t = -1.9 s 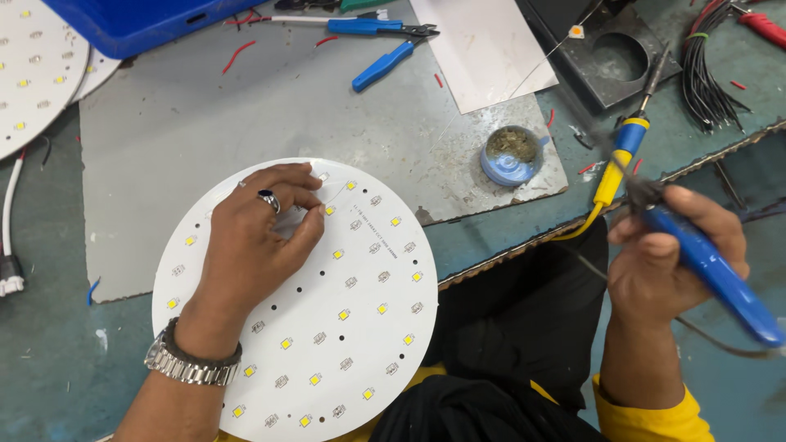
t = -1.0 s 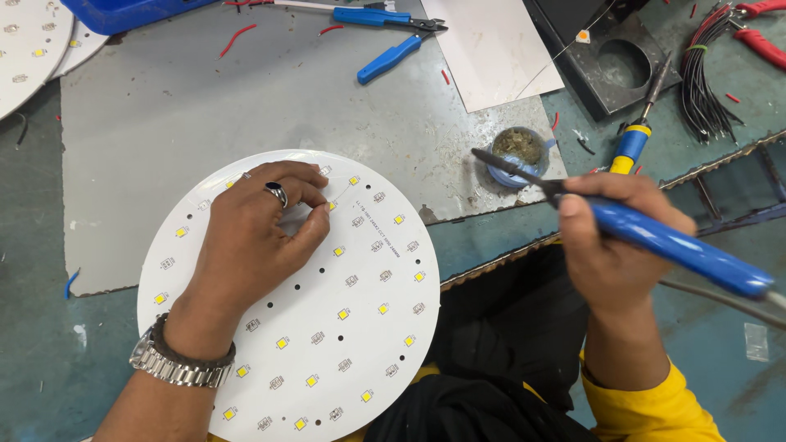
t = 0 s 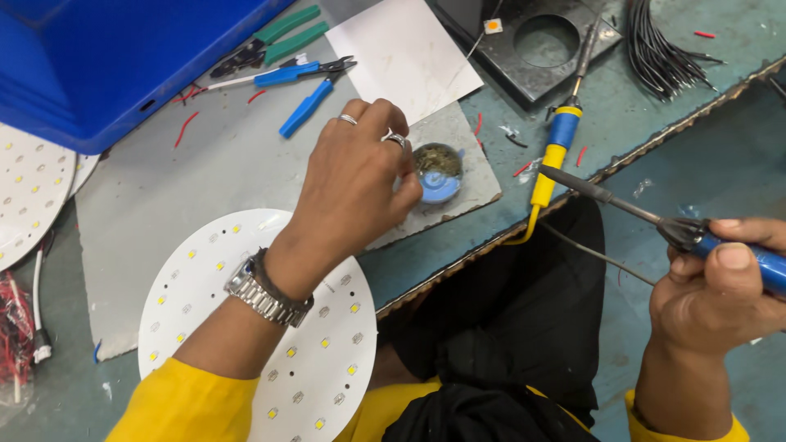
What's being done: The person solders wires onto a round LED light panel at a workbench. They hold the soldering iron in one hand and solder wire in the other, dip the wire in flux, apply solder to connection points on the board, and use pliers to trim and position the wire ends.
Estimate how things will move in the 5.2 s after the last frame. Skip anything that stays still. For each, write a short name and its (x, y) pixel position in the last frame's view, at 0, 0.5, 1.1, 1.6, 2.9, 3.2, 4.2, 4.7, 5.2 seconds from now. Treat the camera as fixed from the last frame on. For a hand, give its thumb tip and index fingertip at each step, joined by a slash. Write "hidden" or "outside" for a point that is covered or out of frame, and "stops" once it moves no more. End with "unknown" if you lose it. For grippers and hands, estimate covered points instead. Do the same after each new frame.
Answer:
blue soldering iron: (700, 239) (697, 239) (692, 238) (693, 238) (732, 236) (724, 189) outside outside outside
short piece of solder wire: hidden hidden (399, 181) hidden hidden hidden (231, 359) (237, 358) (244, 353)
left hand: (408, 176)/(401, 179) (417, 173)/(413, 171) (379, 189)/(378, 186) (368, 190)/(365, 193) (322, 217)/(319, 215) (192, 276)/(180, 281) (223, 385)/(222, 386) (231, 386)/(227, 388) (237, 388)/(231, 390)
right hand: (729, 251)/(716, 246) (728, 252)/(713, 249) (723, 249)/(712, 245) (722, 251)/(712, 246) (773, 252)/(746, 240) (768, 221)/(721, 236) outside outside outside

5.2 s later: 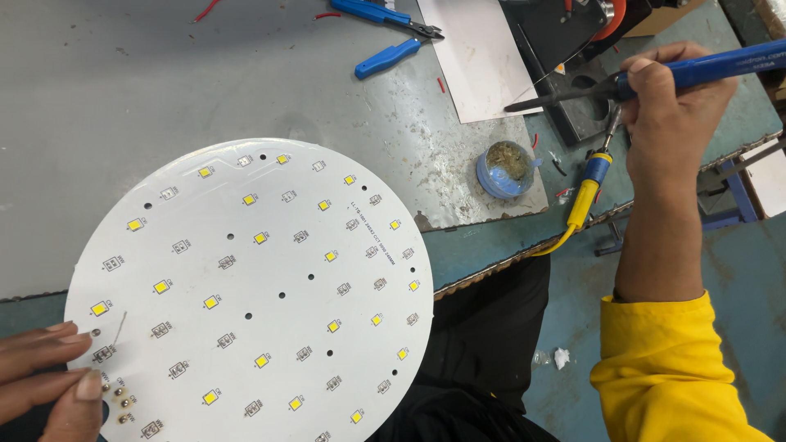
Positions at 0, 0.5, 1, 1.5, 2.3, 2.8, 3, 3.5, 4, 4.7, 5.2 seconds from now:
blue soldering iron: (645, 81) (642, 85) (642, 86) (641, 90) (643, 124) (554, 165) (543, 154) (552, 85) (506, 107) (480, 133) (476, 144)
short piece of solder wire: (119, 331) (124, 329) (127, 328) (129, 328) (134, 294) (140, 260) (144, 242) (261, 183) (299, 180) (292, 193) (296, 192)
left hand: (99, 380)/(84, 383) (103, 385)/(87, 375) (108, 386)/(90, 377) (110, 383)/(93, 379) (62, 347)/(48, 350) (141, 308)/(126, 303) (118, 268)/(99, 263) (226, 192)/(221, 189) (267, 189)/(260, 188) (266, 201)/(262, 199) (269, 203)/(260, 203)
right hand: (642, 60)/(638, 70) (636, 72)/(632, 72) (634, 77)/(632, 74) (630, 84)/(625, 81) (676, 124)/(661, 130) (584, 174)/(565, 174) (576, 175)/(549, 186) (560, 125)/(541, 137) (532, 90)/(529, 99) (500, 119)/(507, 126) (486, 128)/(505, 110)

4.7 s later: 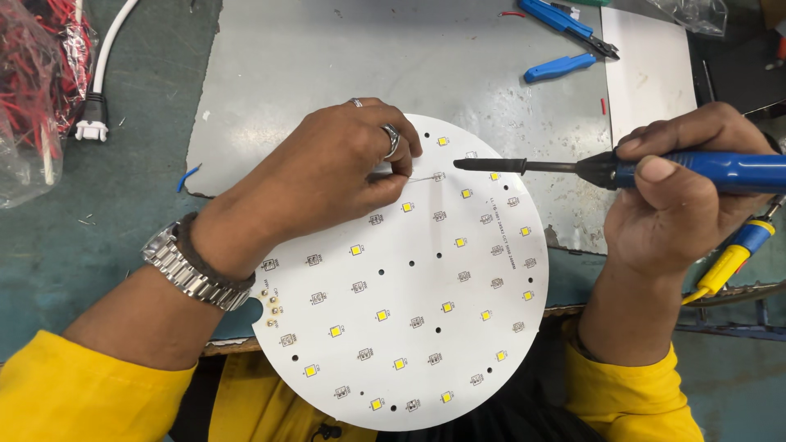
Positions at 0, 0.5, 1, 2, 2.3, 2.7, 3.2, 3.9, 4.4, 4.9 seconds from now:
blue soldering iron: (632, 171) (623, 181) (611, 181) (602, 178) (607, 174) (591, 183) (612, 176) (782, 190) outside outside
short piece of solder wire: (424, 179) (427, 179) (430, 178) (431, 178) (431, 177) (431, 177) (433, 176) (428, 178) (398, 185) (402, 182)
left hand: (399, 180)/(395, 177) (400, 182)/(392, 180) (404, 178)/(398, 178) (407, 179)/(400, 178) (407, 177)/(399, 178) (407, 180)/(399, 178) (408, 180)/(403, 175) (401, 178)/(395, 176) (375, 193)/(368, 185) (374, 187)/(373, 182)
right hand: (664, 163)/(666, 171) (646, 167)/(673, 154) (626, 171)/(649, 161) (620, 168)/(656, 132) (627, 167)/(664, 143) (608, 173)/(644, 127) (636, 162)/(646, 157) outside outside outside

